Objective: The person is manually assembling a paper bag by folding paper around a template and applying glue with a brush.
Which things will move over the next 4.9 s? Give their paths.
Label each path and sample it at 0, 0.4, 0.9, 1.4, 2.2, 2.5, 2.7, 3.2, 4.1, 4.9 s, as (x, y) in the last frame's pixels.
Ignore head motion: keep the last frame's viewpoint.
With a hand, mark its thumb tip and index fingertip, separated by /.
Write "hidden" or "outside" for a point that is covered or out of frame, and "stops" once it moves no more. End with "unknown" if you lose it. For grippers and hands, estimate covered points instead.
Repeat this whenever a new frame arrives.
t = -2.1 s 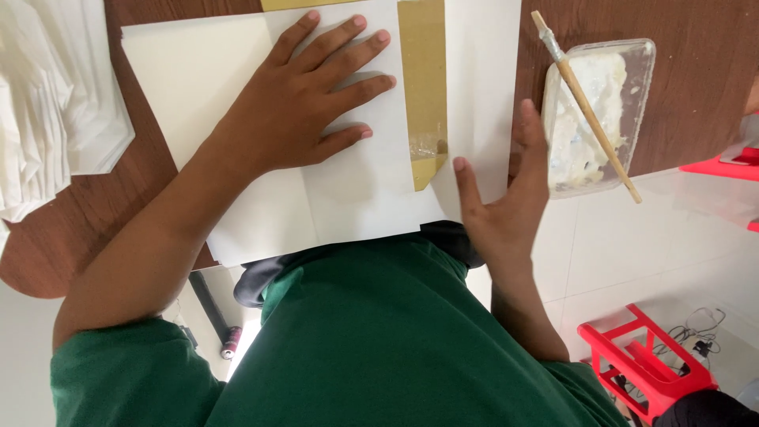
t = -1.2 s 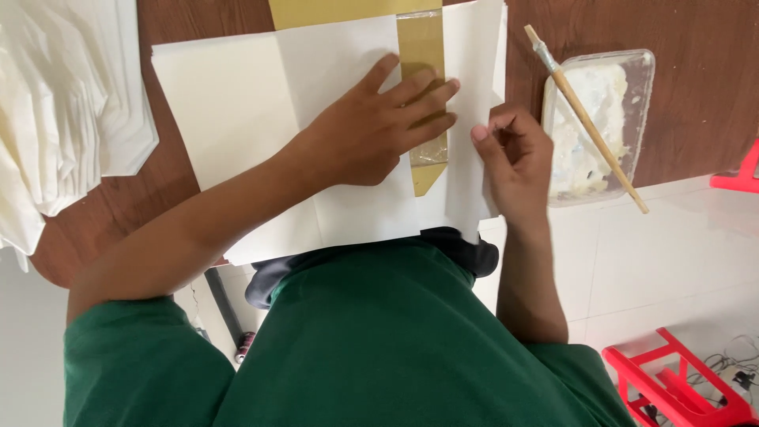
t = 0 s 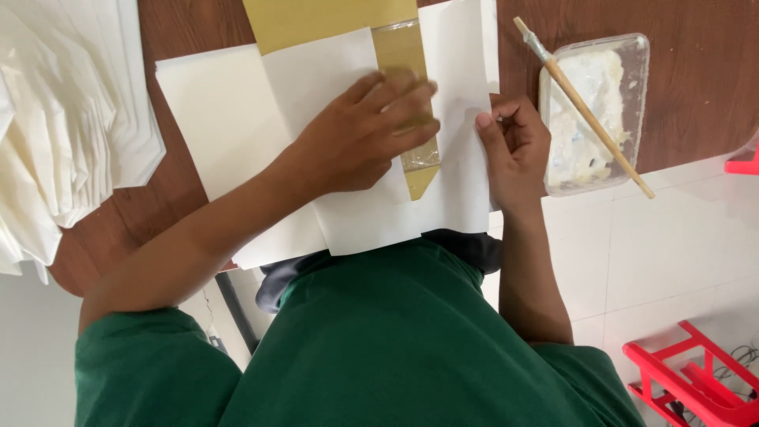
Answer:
white paper sheet: (385, 130) (383, 130) (386, 131) (385, 135) (385, 157) (384, 154) (372, 154) (365, 160) (370, 162) (379, 165)
yellow cardboard template: (394, 38) (393, 39) (393, 44) (397, 71) (407, 136) stops
left hand: (387, 131)/(427, 125) (405, 164)/(436, 131) (409, 163)/(433, 138) (417, 136)/(429, 137) (388, 235)/(403, 226) (404, 220)/(398, 231) (382, 218)/(384, 219) (374, 228)/(374, 229) (379, 225)/(378, 225) (383, 223)/(380, 228)
right hand: (482, 114)/(491, 126) (474, 103)/(474, 110) (475, 103)/(482, 116) (478, 109)/(493, 125) (476, 111)/(498, 129) (474, 112)/(489, 125) (474, 113)/(493, 124) (479, 113)/(510, 134) unknown

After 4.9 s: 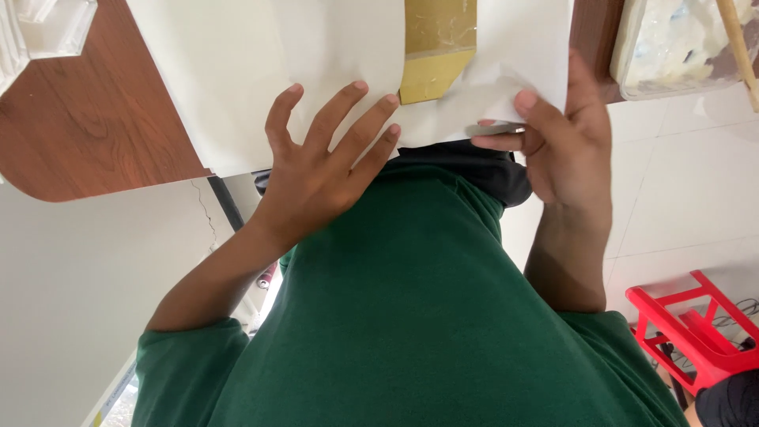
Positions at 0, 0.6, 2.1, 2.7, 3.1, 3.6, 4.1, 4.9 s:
white paper sheet: (391, 36) (382, 40) outside outside outside outside outside outside
yellow cardboard template: (440, 12) (440, 12) (440, 12) (440, 12) outside outside outside outside
left hand: (392, 122)/(387, 128) (432, 141)/(391, 122) (356, 78)/outside (398, 96)/outside (427, 86)/outside (427, 84)/outside (381, 27)/outside (351, 23)/outside
right hand: (521, 96)/(534, 44) (473, 154)/(491, 125) outside (543, 3)/outside outside outside outside (406, 9)/(419, 29)

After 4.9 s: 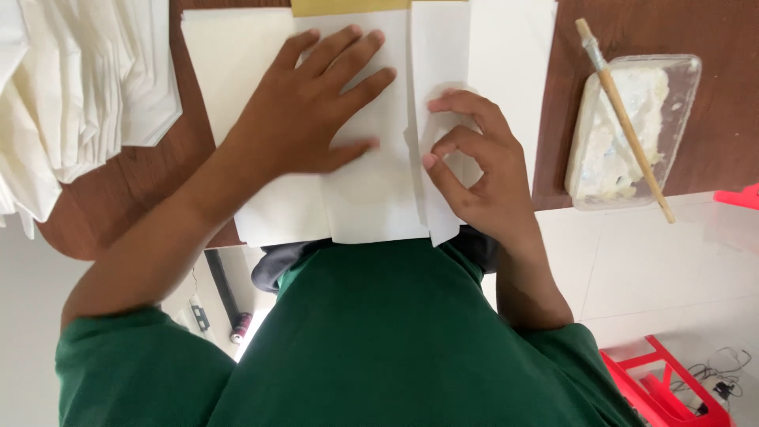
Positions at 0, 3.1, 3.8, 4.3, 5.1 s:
white paper sheet: (385, 125) (381, 118) (412, 121) (415, 117) (429, 122)
wooden glue brush: (625, 121) (625, 121) (625, 121) (625, 121) outside
right hand: (427, 148)/(435, 161) (349, 257)/(320, 203) (452, 191)/(473, 150) (639, 128)/(649, 113) outside

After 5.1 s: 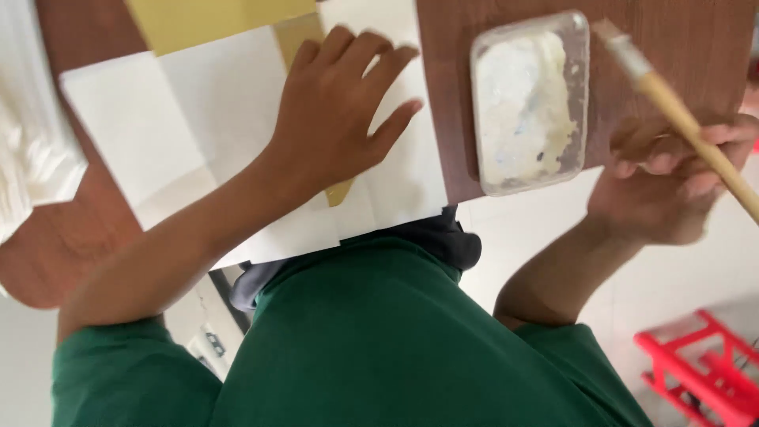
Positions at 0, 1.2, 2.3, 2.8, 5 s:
wooden glue brush: (694, 133) (596, 243) (640, 285) (664, 284) (606, 207)
clear plastic glue tub: (529, 103) (550, 109) (536, 116) (536, 117) (537, 98)
left hand: (417, 100)/(405, 58) (483, 167)/(567, 41) (473, 170)/(548, 87) (476, 174)/(547, 93) unknown
right hand: (699, 168)/(703, 137) (573, 188)/(566, 181) (600, 243)/(584, 228) (632, 248)/(606, 232) (643, 209)/(605, 201)

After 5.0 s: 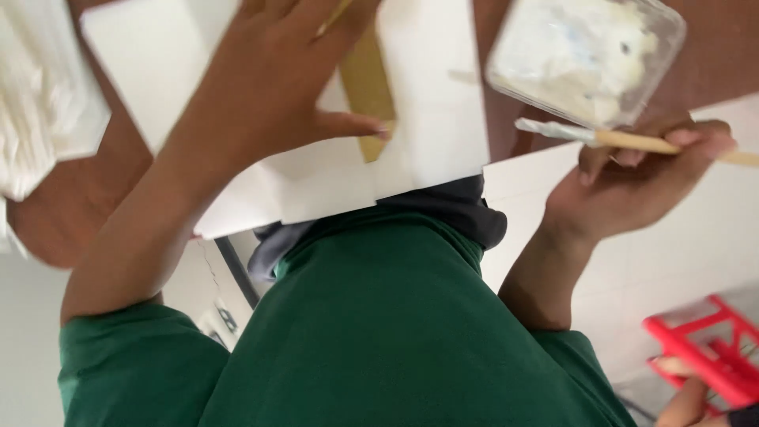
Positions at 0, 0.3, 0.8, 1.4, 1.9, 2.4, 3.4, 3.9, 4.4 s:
white paper sheet: (350, 95) (340, 92) (345, 90) (338, 91) (337, 84) (334, 86) stops
wooden glue brush: (670, 147) (524, 132) (455, 231) (461, 43) (491, 136) (461, 161) (435, 182) outside (428, 144)
right hand: (713, 147)/(665, 144) (504, 117)/(505, 125) (377, 178)/(398, 176) (362, 79)/(382, 88) (370, 140)/(411, 161) (361, 107)/(386, 106) (360, 126)/(378, 129) (364, 46)/(381, 67) (344, 93)/(376, 95)

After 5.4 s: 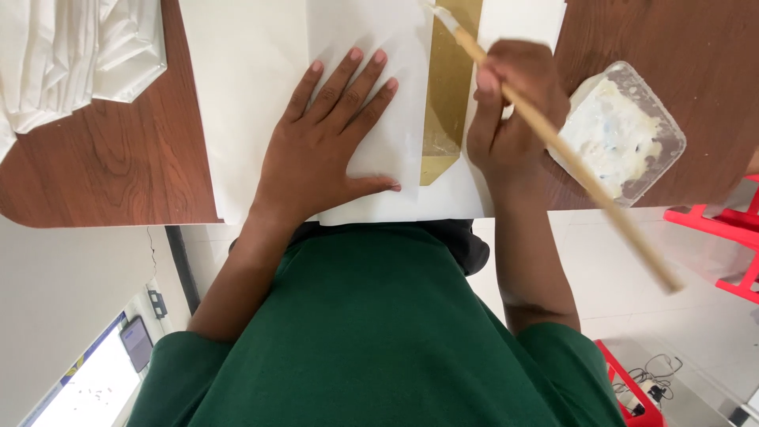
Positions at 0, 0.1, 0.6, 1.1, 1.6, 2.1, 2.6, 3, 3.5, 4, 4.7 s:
wooden glue brush: (555, 142) (541, 167) (520, 9) (548, 126) (645, 155) (732, 243) (672, 301) (666, 297) (634, 297) (646, 293) (698, 242)
clear plastic glue tub: (614, 134) (614, 134) (614, 134) (614, 134) (614, 134) (614, 134) (615, 145) (616, 151) (621, 158) (630, 155) (665, 145)
left hand: (409, 184)/(396, 78) (409, 185)/(397, 77) (409, 185)/(396, 79) (408, 184)/(397, 78) (411, 179)/(403, 82) (466, 180)/(466, 93) (548, 189)/(664, 95) (544, 205)/(653, 129) (558, 205)/(631, 156) (562, 206)/(632, 144) (543, 105)/(572, 31)
right hand: (485, 72)/(483, 68) (472, 96)/(470, 97) (497, 7)/(491, 32) (485, 35)/(481, 69) (583, 126)/(561, 122) (750, 239)/(710, 217) (664, 237)/(636, 228) (640, 237)/(622, 225) (622, 246)/(603, 230) (628, 240)/(619, 227) (722, 246)/(681, 228)

